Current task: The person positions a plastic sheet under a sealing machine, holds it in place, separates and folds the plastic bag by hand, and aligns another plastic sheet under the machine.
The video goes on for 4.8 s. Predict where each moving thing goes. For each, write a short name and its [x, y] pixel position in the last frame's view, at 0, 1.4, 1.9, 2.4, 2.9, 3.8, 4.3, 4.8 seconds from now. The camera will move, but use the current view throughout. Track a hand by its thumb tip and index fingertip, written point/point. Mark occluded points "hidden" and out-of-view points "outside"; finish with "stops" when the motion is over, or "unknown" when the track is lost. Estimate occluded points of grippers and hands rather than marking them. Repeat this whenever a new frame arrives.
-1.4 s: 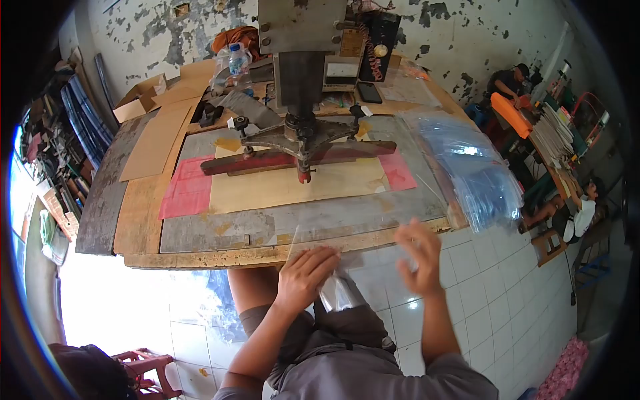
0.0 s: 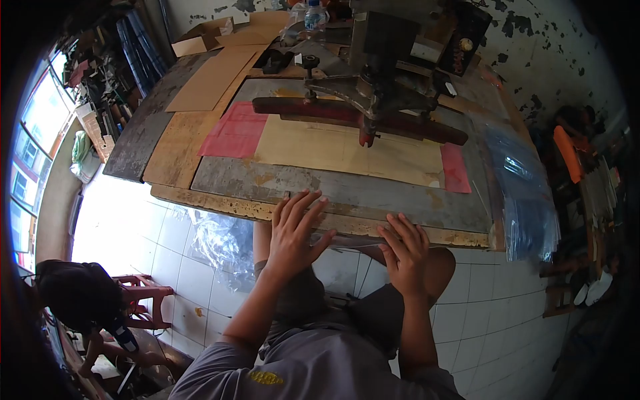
clear plastic bag: [355, 228] [379, 240] [370, 235] [372, 239] [347, 291] [378, 313] [354, 303] [369, 300]
left hand: [332, 234]/[322, 199] [323, 265]/[314, 238] [184, 226]/[178, 216] [333, 265]/[330, 246] [297, 346]/[292, 349] [310, 298]/[316, 310] [329, 271]/[338, 285] [355, 276]/[356, 266]
right hand: [382, 245]/[380, 228] [440, 212]/[432, 212] [438, 213]/[431, 214] [436, 216]/[430, 216] [368, 322]/[369, 295] [432, 293]/[439, 286] [387, 300]/[392, 293] [425, 277]/[421, 276]

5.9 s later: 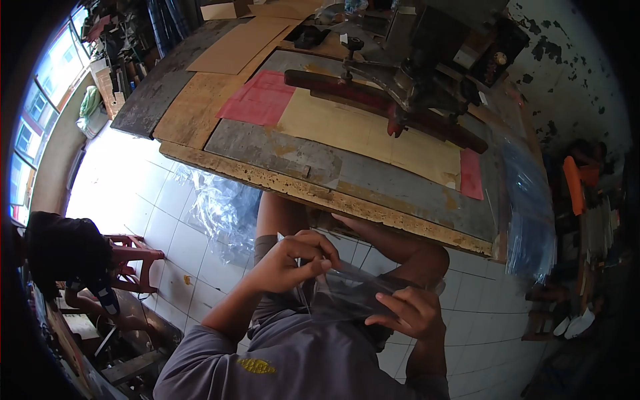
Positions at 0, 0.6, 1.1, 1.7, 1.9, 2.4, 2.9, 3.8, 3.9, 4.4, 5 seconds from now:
clear plastic bag: [358, 292] [380, 288] [373, 286] [375, 278] [375, 269] [374, 227] [370, 207] [365, 211] stops
left hand: [330, 267]/[321, 279] [355, 282]/[362, 275] [380, 271]/[394, 257] [353, 274]/[352, 241] [319, 248]/[322, 228] [324, 173]/[328, 148] [306, 149]/[306, 129] [306, 147]/[304, 123] [302, 144]/[300, 120] [303, 143]/[295, 114] [300, 140]/[293, 116]
right hand: [372, 313]/[380, 296] [429, 275]/[428, 259] [383, 273]/[392, 251] [412, 250]/[412, 240] [450, 232]/[448, 223] [453, 197]/[447, 197] [451, 178]/[447, 180] [442, 180]/[433, 178] [435, 181]/[428, 182] [438, 186]/[438, 182] [447, 185]/[442, 182]

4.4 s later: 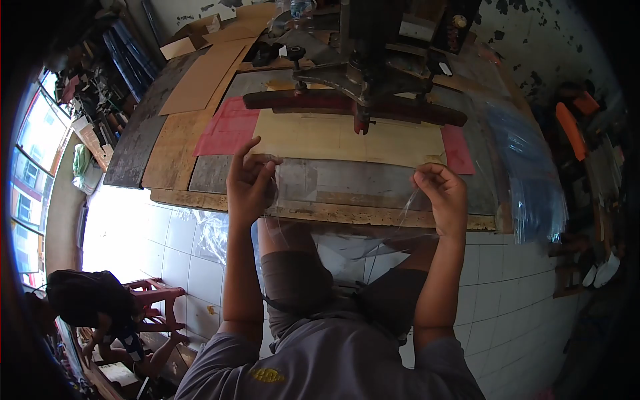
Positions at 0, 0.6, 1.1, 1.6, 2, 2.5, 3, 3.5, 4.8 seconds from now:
left hand: [271, 164]/[258, 138] [267, 163]/[256, 141] [274, 169]/[268, 148] [276, 170]/[270, 150] [275, 170]/[270, 151] [274, 169]/[266, 148] [268, 168]/[260, 147] [269, 168]/[262, 147] [276, 171]/[272, 153]

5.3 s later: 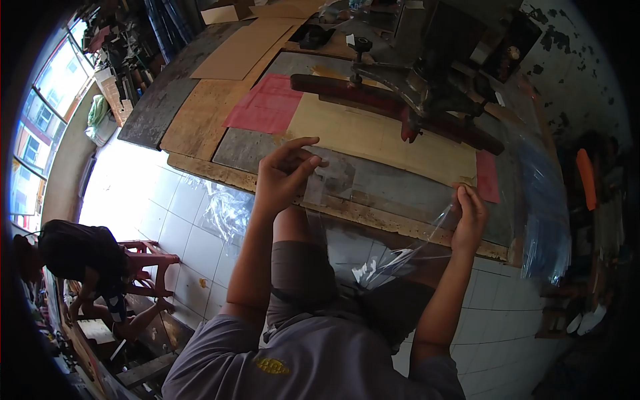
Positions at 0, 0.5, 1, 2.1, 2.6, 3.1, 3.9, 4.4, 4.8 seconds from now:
clear plastic bag: [382, 220] [381, 220] [381, 223] [384, 218] [387, 215] [389, 201] [398, 192] [398, 185] [396, 184]
left hand: [316, 160]/[315, 140] [316, 159]/[316, 140] [317, 156]/[316, 139] [318, 155]/[316, 143] [330, 133]/[329, 121] [333, 127]/[338, 123] [344, 127]/[349, 120] [349, 122]/[352, 116] [349, 120]/[352, 114]
right hand: [462, 188]/[454, 185] [460, 188]/[453, 185] [460, 189]/[455, 185] [461, 188]/[459, 182] [450, 164]/[452, 162] [452, 158]/[451, 153] [462, 164]/[458, 151] stops

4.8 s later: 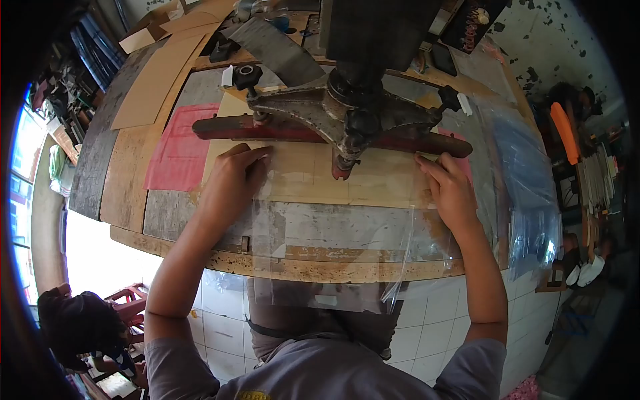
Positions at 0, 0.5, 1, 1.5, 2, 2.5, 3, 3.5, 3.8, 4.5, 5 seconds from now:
clear plastic bag: [340, 226] [331, 227] [331, 226] [332, 226] [336, 224] [338, 232] [341, 247] [338, 239] [335, 244] [338, 231] [337, 233]
left hand: [264, 160]/[269, 148] [262, 164]/[265, 152] [261, 163]/[264, 151] [261, 163]/[264, 150] [262, 167]/[266, 154] [259, 191]/[264, 178] [259, 253]/[256, 223] [259, 256]/[251, 225] [257, 258]/[250, 226] [302, 259]/[298, 217] [301, 252]/[295, 219]
right hand: [428, 174]/[418, 156] [427, 174]/[417, 157] [427, 172]/[418, 157] [427, 175]/[418, 158] [425, 176]/[420, 162] [425, 218]/[421, 198] [406, 270]/[417, 248] [407, 269]/[417, 250] [406, 265]/[417, 246] [378, 240]/[393, 205] [381, 243]/[406, 201]

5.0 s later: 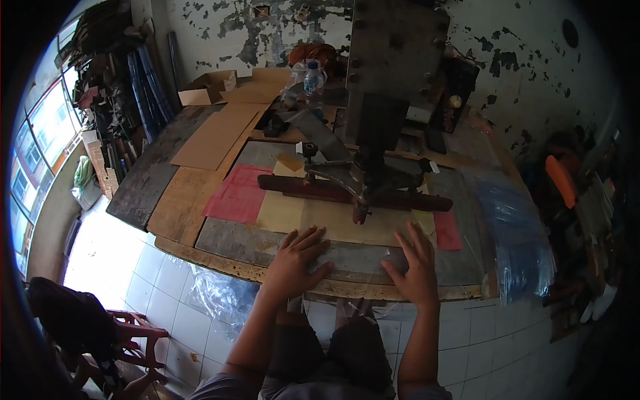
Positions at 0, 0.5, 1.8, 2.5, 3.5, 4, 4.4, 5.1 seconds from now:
left hand: [329, 266]/[328, 244] [329, 265]/[327, 240] [327, 265]/[325, 239] [308, 261]/[321, 247] stops

